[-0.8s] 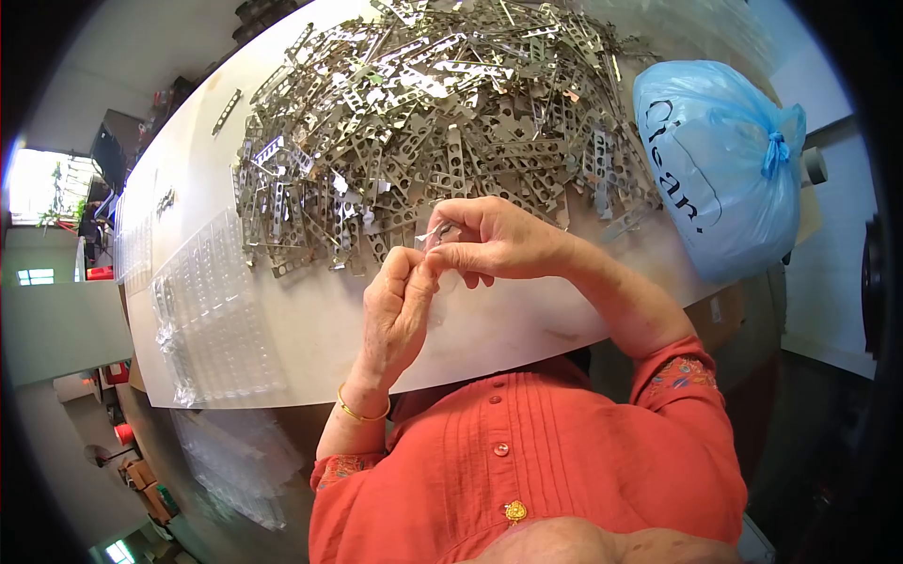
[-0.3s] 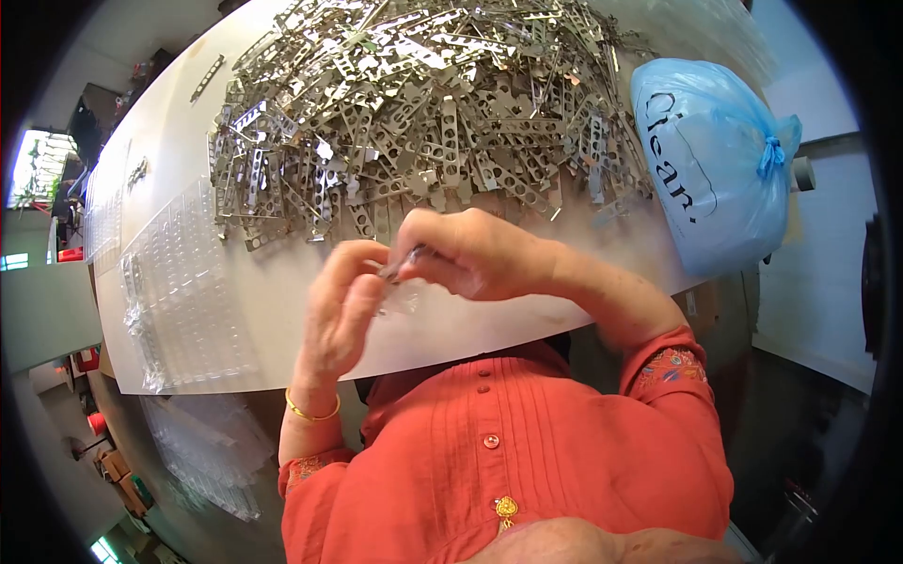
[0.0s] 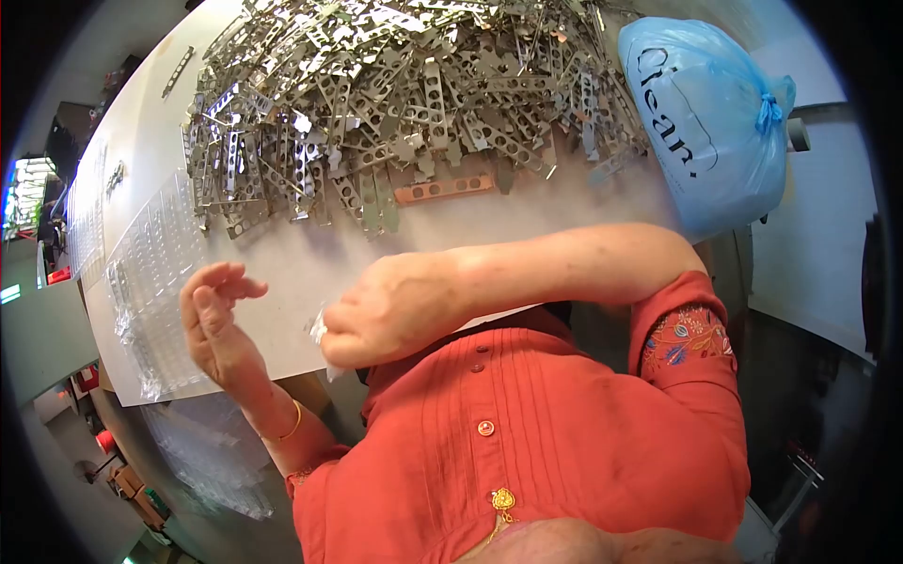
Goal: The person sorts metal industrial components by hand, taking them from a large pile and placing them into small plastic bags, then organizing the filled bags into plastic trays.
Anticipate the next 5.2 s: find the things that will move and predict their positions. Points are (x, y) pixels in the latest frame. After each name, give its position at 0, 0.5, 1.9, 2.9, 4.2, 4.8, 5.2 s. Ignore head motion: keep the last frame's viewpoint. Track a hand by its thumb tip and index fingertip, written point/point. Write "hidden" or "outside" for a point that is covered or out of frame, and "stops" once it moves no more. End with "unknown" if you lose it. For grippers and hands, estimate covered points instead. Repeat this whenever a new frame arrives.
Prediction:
perforated metal strip in clear plastic bag: (320, 333) (306, 405) (300, 384) (350, 271) (372, 257) (365, 264) (372, 266)
left hand: (201, 295)/(225, 266) (210, 345)/(228, 328) (240, 316)/(260, 313) (317, 314)/(326, 290) (323, 287)/(334, 289) (311, 285)/(317, 294) (322, 284)/(327, 288)
right hand: (364, 342)/(353, 333) (340, 400)/(323, 386) (321, 387)/(326, 369) (368, 239)/(380, 239) (415, 218)/(407, 222) (403, 231)/(406, 229) (399, 241)/(408, 240)

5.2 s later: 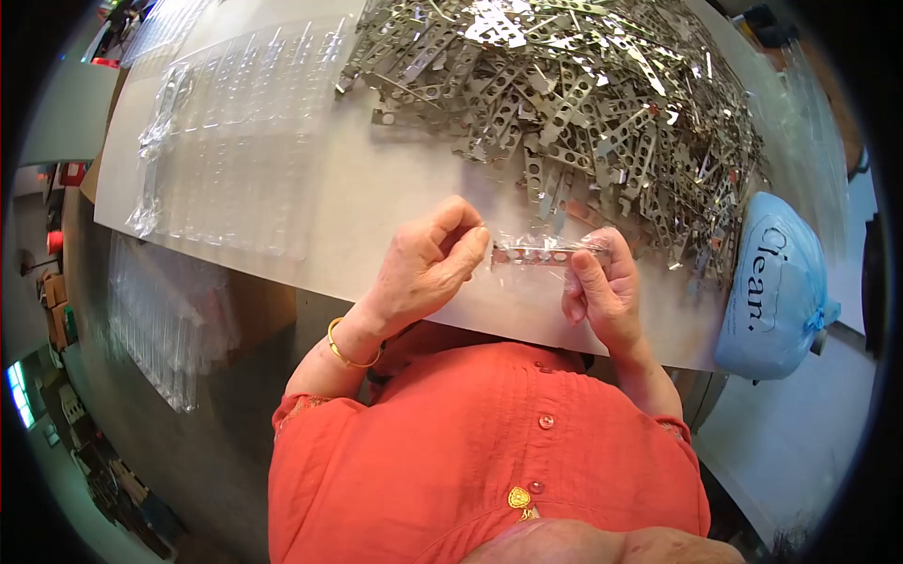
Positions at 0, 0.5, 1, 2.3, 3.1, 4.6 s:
perforated metal strip in clear plastic bag: (546, 255) (565, 241) (559, 240) (559, 243) (545, 260) (238, 130)
left hand: (483, 238)/(480, 244) (466, 217)/(466, 224) (476, 216)/(481, 220) (464, 235)/(464, 236) (500, 278)/(503, 227) (229, 171)/(227, 161)
right hand: (585, 252)/(584, 254) (600, 250)/(599, 247) (593, 255)/(594, 253) (595, 249)/(590, 247) (589, 258)/(581, 261) (544, 277)/(546, 249)

